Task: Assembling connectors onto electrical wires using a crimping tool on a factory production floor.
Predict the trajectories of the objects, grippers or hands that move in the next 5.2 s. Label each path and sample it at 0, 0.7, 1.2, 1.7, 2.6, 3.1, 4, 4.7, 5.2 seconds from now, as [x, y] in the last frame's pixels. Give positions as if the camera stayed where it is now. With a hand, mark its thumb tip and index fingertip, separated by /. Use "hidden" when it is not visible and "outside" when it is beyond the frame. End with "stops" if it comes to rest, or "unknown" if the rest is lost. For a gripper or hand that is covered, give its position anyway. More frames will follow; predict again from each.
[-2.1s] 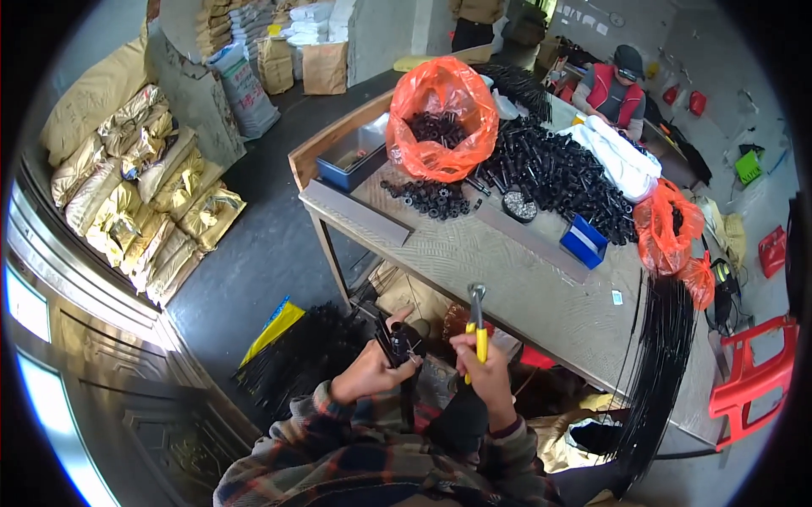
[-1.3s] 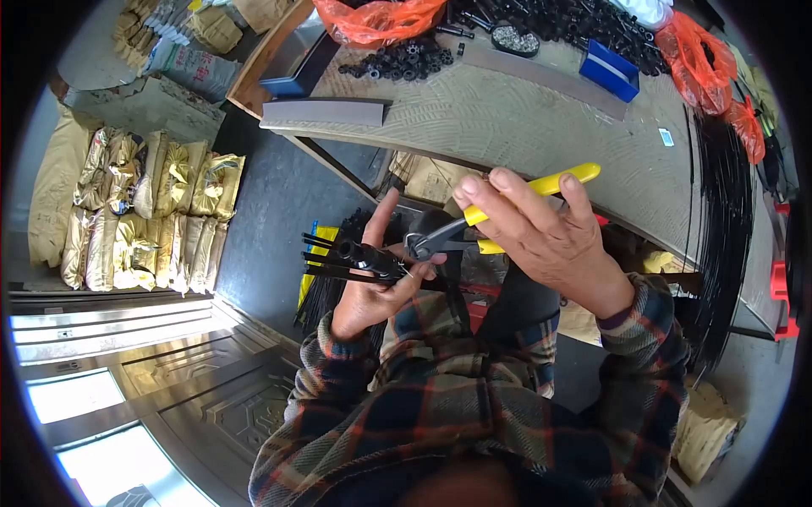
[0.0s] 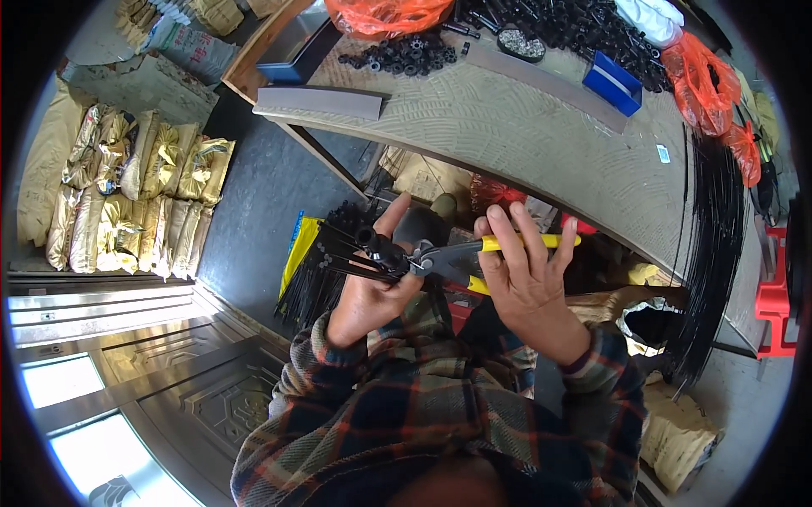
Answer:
yellow-handled crimping pliers: [476, 257] [471, 309] [479, 290] [484, 259] [446, 296] [480, 254] [477, 257] [491, 213] [522, 30]
bundle of thin black rods with a tubular hub: [374, 260] [376, 293] [382, 275] [383, 258] [401, 234] [385, 229] [388, 230] [386, 221] [410, 241]
left hand: [414, 266]/[397, 201] [424, 332]/[440, 263] [428, 310]/[443, 263] [431, 288]/[434, 236] [386, 219]/[442, 241] [365, 222]/[426, 229] [370, 233]/[433, 231] [362, 209]/[410, 203] [406, 230]/[440, 226]
right hand: [491, 247]/[491, 252] [500, 337]/[489, 294] [517, 313]/[505, 283] [529, 266]/[512, 232] [469, 319]/[455, 327] [492, 285]/[490, 260] [484, 285]/[475, 246] [474, 242]/[487, 231] [530, 51]/[545, 48]

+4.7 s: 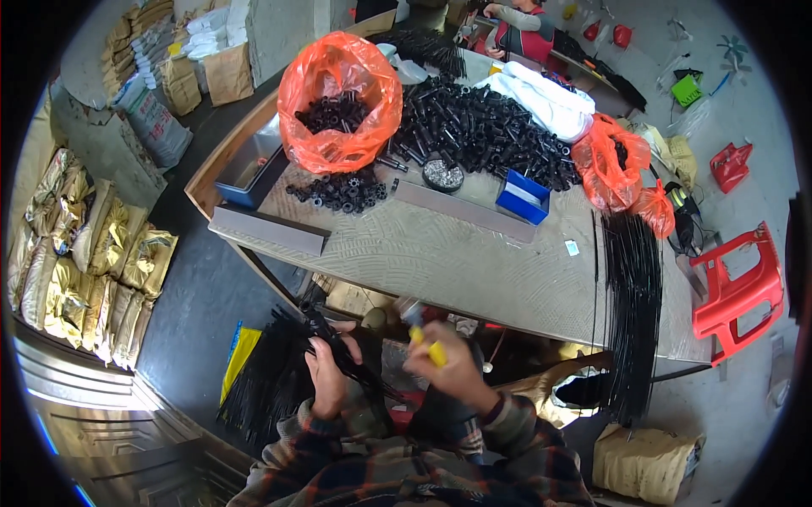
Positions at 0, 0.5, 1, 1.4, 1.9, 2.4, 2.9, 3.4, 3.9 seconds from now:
yellow-handled crimping pliers: [422, 333] [447, 153] [441, 153] [444, 154] [447, 151] [441, 352] [436, 386] [427, 376] [416, 374]
bundle of thin black rods with a tubular hub: [334, 345] [355, 360] [352, 352] [354, 356] [349, 345] [369, 379] [366, 405] stops
left hand: [313, 335]/[352, 328] [351, 352]/[379, 347] [353, 349]/[375, 340] [357, 355]/[378, 345] [350, 348]/[371, 331] [368, 384]/[385, 373] [364, 410]/[392, 390] stops
right hand: [409, 358]/[420, 348] [456, 175]/[469, 170] [448, 173]/[458, 167] [448, 176]/[459, 172] [438, 192]/[442, 192] [392, 390]/[400, 382] [394, 403]/[396, 393] stops

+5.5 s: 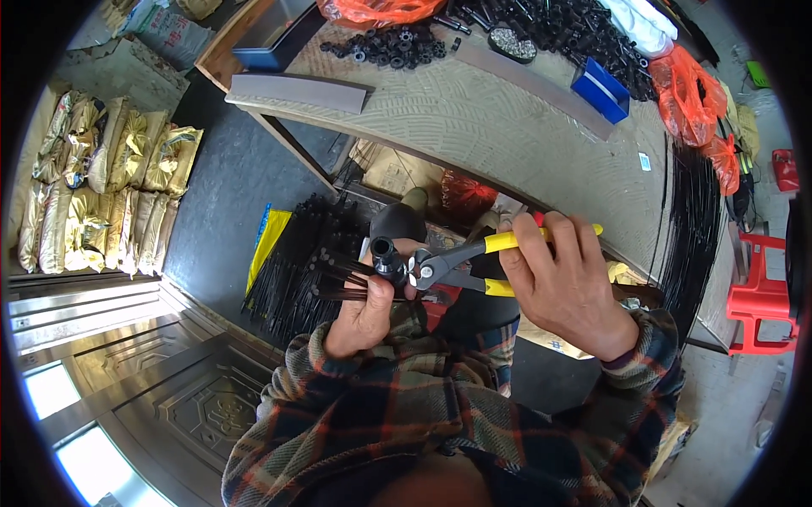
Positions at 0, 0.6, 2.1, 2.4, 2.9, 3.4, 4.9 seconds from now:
yellow-handled crimping pliers: [482, 264] [492, 298] [564, 158] stops
bundle of thin black rods with a tubular hub: [378, 271] [378, 281] [558, 257] [465, 270] [482, 268] [427, 242] [534, 249]
left hand: [379, 285]/[419, 250] [372, 292]/[425, 272] [469, 284]/[469, 248] [479, 282]/[485, 242] [491, 275]/[478, 260] [450, 248]/[452, 241] [539, 262]/[547, 234]
right hand: [524, 259]/[522, 232] [516, 323]/[505, 300] [534, 266]/[517, 256] [425, 284]/[424, 272] [474, 281]/[494, 272] [456, 63]/[460, 55] [567, 247]/[582, 235]

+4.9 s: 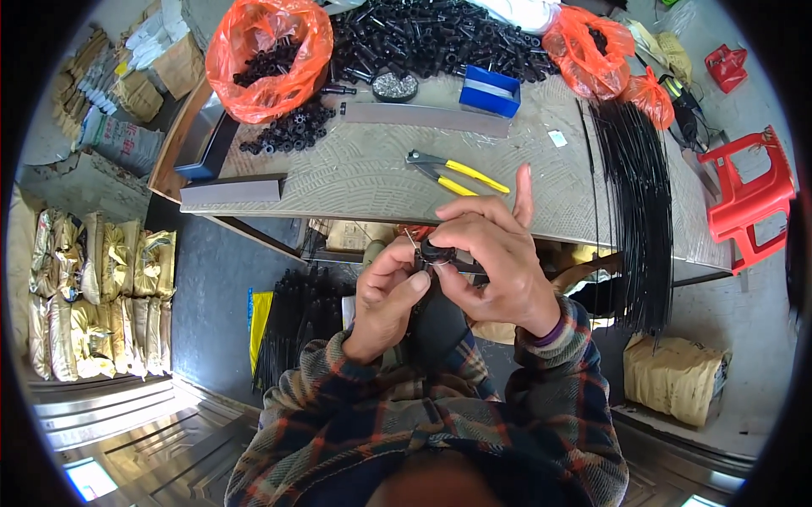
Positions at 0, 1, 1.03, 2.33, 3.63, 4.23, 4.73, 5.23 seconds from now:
yellow-handled crimping pliers: [452, 174] [452, 174] [452, 174] [452, 174] [452, 174] [452, 174] [444, 173] [420, 284]
bundle of thin black rods with a tubular hub: [419, 273] [413, 278] [411, 280] [359, 345] [351, 324] [370, 336] [352, 330] [351, 333]
black notched plastic ring: [438, 251] [420, 257] [417, 260] [357, 336] [341, 317] [361, 329] [341, 304] [341, 302]
left hand: [426, 281]/[427, 255] [410, 276]/[411, 246] [407, 277]/[409, 249] [341, 346]/[363, 327] [357, 326]/[351, 292] [392, 353]/[384, 320] [326, 319]/[373, 292] [330, 318]/[366, 315]
right hand: [443, 261]/[443, 248] [425, 264]/[440, 242] [420, 279]/[431, 258] [372, 349]/[381, 323] [367, 318]/[363, 301] [377, 328]/[371, 315] [457, 189]/[475, 178] [458, 268]/[428, 245]

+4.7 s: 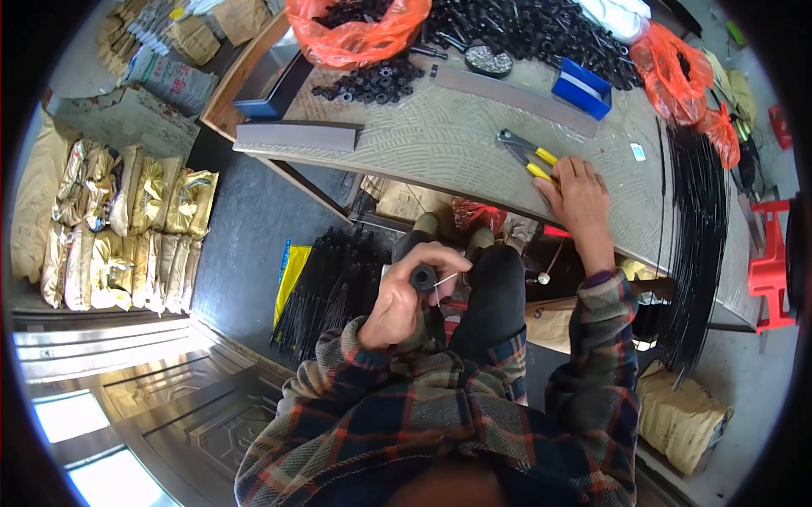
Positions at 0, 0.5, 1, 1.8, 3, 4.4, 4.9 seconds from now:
yellow-handled crimping pliers: [534, 160] [512, 271] [509, 285] [521, 310] [518, 314] [493, 42] [500, 98]
bundle of thin black rods with a tubular hub: [430, 308] [426, 310] [434, 311] [445, 331] [451, 322] [416, 266] [401, 260]
black notched plastic ring: [422, 276] [420, 274] [425, 275] [441, 323] [450, 312] [416, 254] [392, 233]
left hand: [409, 291]/[454, 269] [413, 292]/[439, 293] [426, 292]/[446, 271] [476, 367]/[483, 297] [472, 358]/[482, 298] [411, 258]/[440, 251] [376, 235]/[419, 231]
right hand: [543, 178]/[562, 172] [546, 261]/[525, 231] [541, 278]/[533, 252] [557, 310]/[549, 281] [540, 327]/[530, 302] [495, 63]/[504, 60] [470, 144]/[475, 148]

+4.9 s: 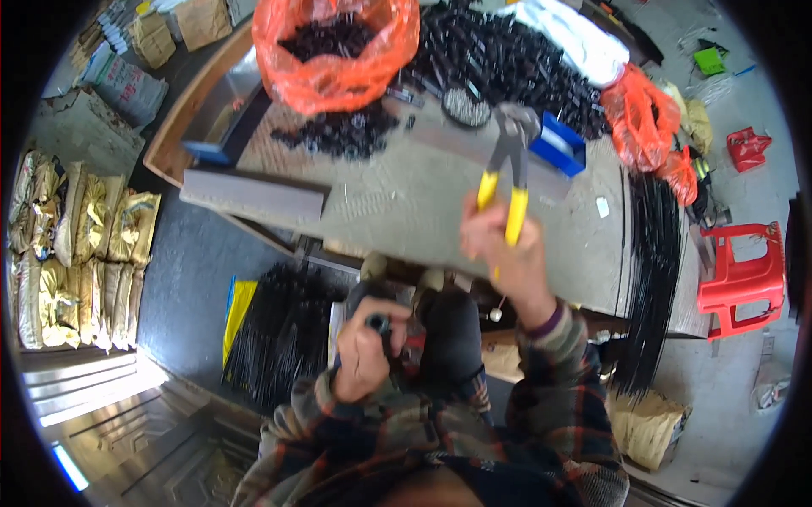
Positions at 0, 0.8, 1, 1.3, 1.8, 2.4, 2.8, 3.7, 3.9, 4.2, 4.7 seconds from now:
yellow-handled crimping pliers: [506, 184] [486, 331] [482, 329] [477, 336] [448, 319] [479, 344] [477, 346] [497, 379] [481, 360] [555, 222] [532, 232]
bundle of thin black rods with a tubular hub: [390, 352] [422, 420] [420, 420] [413, 424] [376, 390] [403, 394] [402, 400] [425, 413] [407, 403] [189, 429] [275, 329]
black notched plastic ring: [378, 323] [416, 398] [411, 398] [403, 403] [368, 371] [399, 379] [396, 388] [424, 404] [408, 390] [109, 493] hidden
left hand: [367, 335]/[402, 314] [411, 414]/[431, 380] [405, 423]/[425, 380] [395, 428]/[417, 386] [356, 391]/[395, 357] [394, 406]/[421, 353] [399, 414]/[416, 344] [421, 428]/[447, 383] [394, 418]/[426, 355] outside/[89, 458] [290, 298]/[277, 276]
right hand: [465, 229]/[468, 231] [429, 407]/[437, 403] [422, 403]/[431, 400] [416, 407]/[423, 403] [427, 375]/[425, 363] [506, 364]/[491, 350] [516, 365]/[510, 346] [525, 416]/[515, 401] [503, 397]/[494, 376] [543, 254]/[548, 235] [602, 275]/[619, 254]

